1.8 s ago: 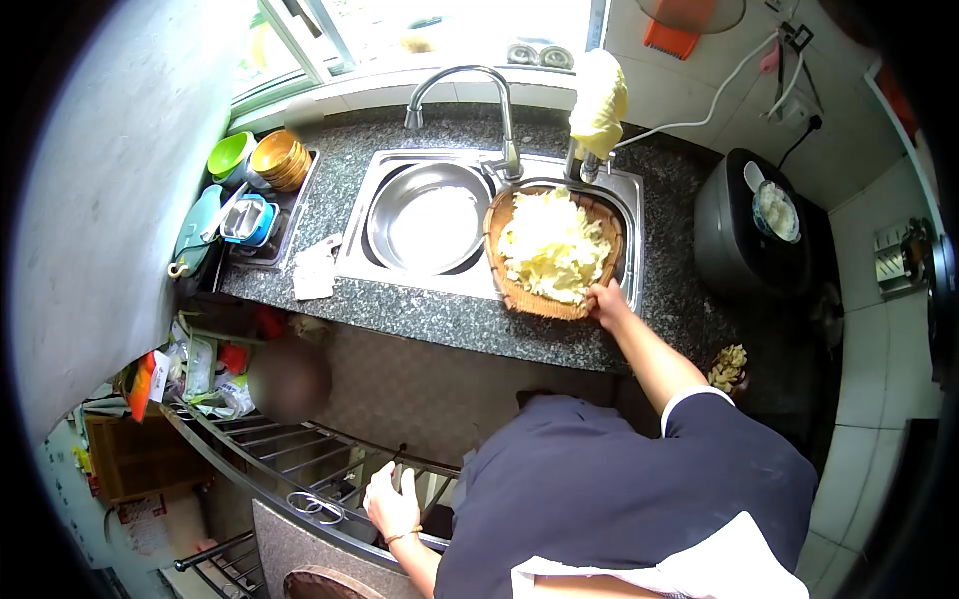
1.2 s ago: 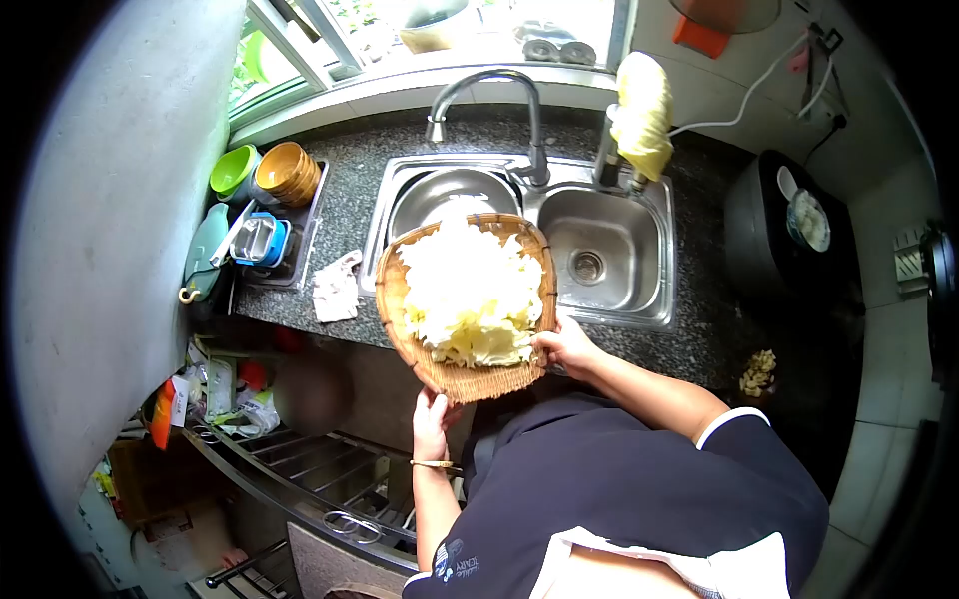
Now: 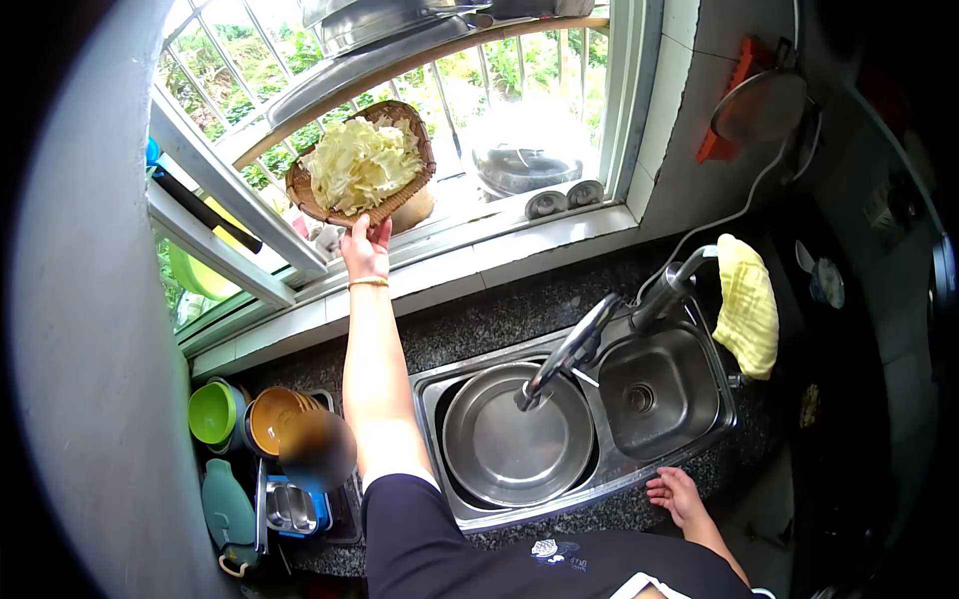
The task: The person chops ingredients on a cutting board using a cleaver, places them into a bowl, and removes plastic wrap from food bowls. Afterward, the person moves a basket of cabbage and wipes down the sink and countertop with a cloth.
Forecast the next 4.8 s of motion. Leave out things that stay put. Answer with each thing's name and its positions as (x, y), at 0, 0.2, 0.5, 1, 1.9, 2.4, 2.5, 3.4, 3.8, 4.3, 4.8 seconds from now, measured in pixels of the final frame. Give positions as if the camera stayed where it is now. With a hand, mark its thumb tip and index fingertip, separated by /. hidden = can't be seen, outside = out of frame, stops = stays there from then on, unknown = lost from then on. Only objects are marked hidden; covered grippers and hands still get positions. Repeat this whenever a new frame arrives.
pale pink wiping cloth: (417, 529) (417, 529) (417, 529) (419, 526) (374, 428) (461, 334) (531, 318) (414, 376) (431, 478) (543, 513) (669, 458)
left hand: (362, 218)/(362, 212) (372, 198)/(372, 197) (374, 258)/(380, 260) (425, 533)/(411, 524) (393, 409)/(365, 412) (492, 325)/(469, 313) (550, 330)/(543, 313) (426, 401)/(424, 380) (451, 498)/(447, 483) (565, 530)/(565, 522) (683, 486)/(691, 468)
right hand: (666, 475)/(660, 472) (666, 470)/(662, 468) (661, 468)/(655, 465) (650, 480)/(643, 477) (679, 497)/(674, 493) (683, 492)/(687, 494) (683, 490)/(688, 493) (684, 487)/(689, 493) (685, 489)/(689, 494) (683, 489)/(688, 493) (693, 497)/(694, 497)

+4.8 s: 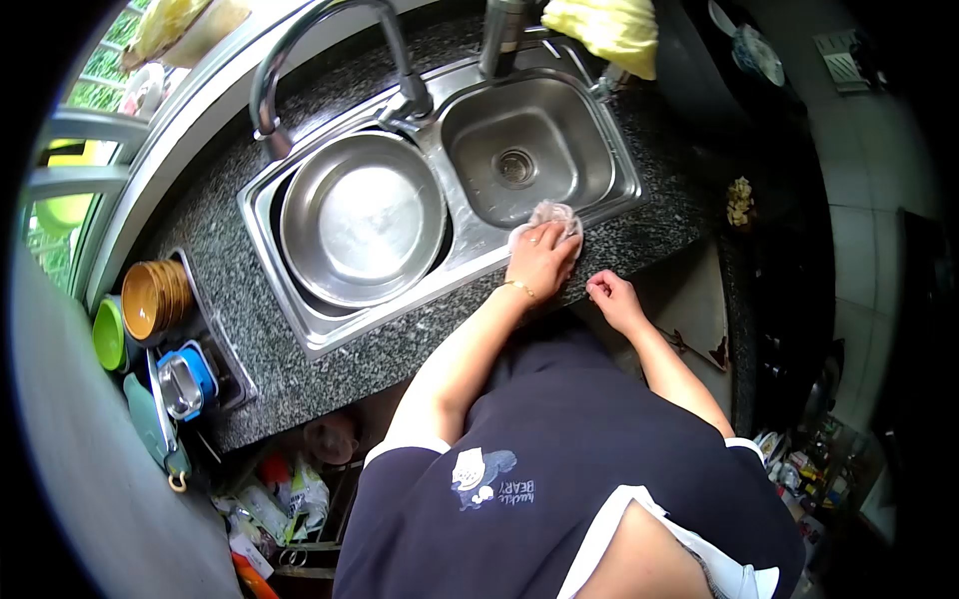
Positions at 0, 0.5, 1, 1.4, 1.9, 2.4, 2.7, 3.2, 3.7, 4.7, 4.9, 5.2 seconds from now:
pale pink wiping cloth: (548, 229) (615, 191) (588, 63) (540, 58) (465, 59) (451, 104) (447, 173) (456, 255) (459, 268) (643, 170) (642, 177) (600, 151)
left hand: (569, 266)/(576, 240) (632, 232)/(639, 200) (604, 90)/(605, 62) (505, 102)/(510, 86) (465, 84)/(462, 59) (460, 126)/(457, 107) (463, 197)/(459, 175) (448, 289)/(448, 277) (449, 303)/(461, 278) (638, 196)/(652, 167) (646, 204)/(660, 180) (597, 142)/(593, 132)
right hand: (591, 285)/(592, 285) (658, 263)/(658, 264) (676, 289)/(676, 287) (659, 283)/(659, 282) (643, 286)/(644, 285) (633, 302)/(632, 299) (625, 298)/(624, 296) (610, 293)/(613, 294) (604, 298)/(610, 296) (629, 357)/(633, 352) (631, 363)/(634, 358) (634, 356)/(637, 350)

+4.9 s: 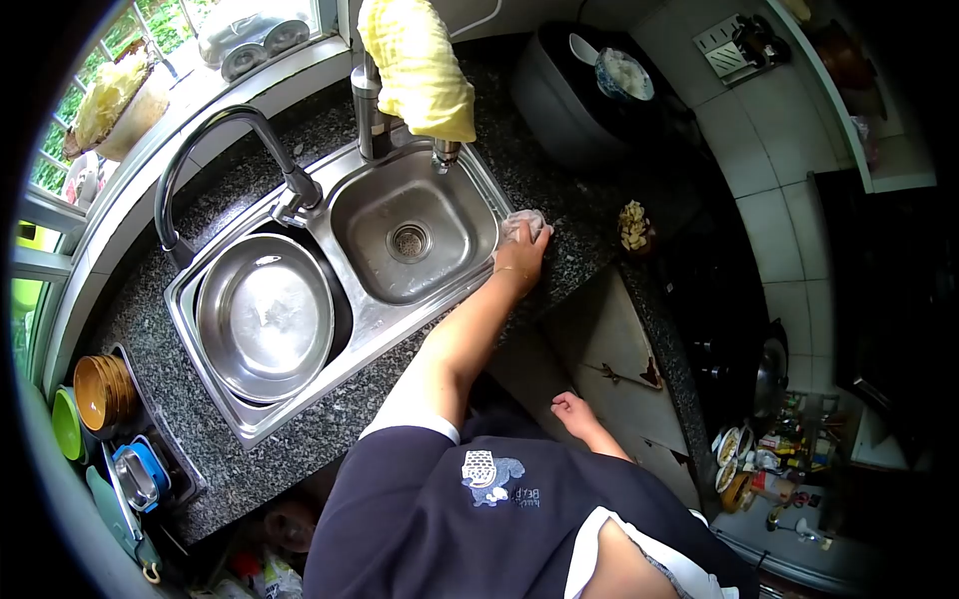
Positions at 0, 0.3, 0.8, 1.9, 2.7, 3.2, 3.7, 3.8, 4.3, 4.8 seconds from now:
pale pink wiping cloth: (523, 228) (480, 212) (469, 147) (356, 377) (215, 444) (166, 343) (257, 180) (264, 178) (147, 369) (222, 497)
left hand: (531, 252)/(542, 226) (475, 203)/(471, 195) (474, 170)/(460, 150) (350, 410)/(348, 377) (240, 440)/(215, 451) (193, 345)/(164, 349) (255, 200)/(248, 186) (262, 198)/(264, 179) (165, 399)/(150, 386) (240, 510)/(226, 506)
right hand: (552, 406)/(556, 401) (554, 399)/(557, 393) (571, 398)/(573, 395) (528, 370)/(531, 364) (507, 355)/(515, 346) (506, 363)/(512, 358) (485, 370)/(495, 366) (483, 370)/(493, 366) (485, 366)/(487, 360) (490, 366)/(491, 357)

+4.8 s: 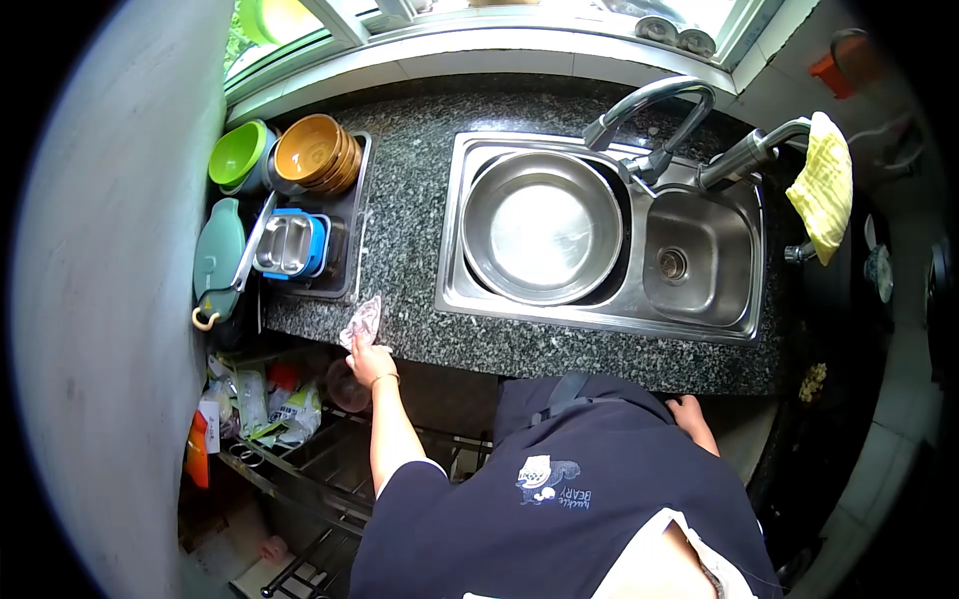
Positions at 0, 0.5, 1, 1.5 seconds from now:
pale pink wiping cloth: (363, 323) (382, 269) (378, 243) (334, 371)
left hand: (370, 346)/(358, 333) (398, 283)/(389, 270) (382, 269)/(371, 247) (350, 373)/(348, 372)

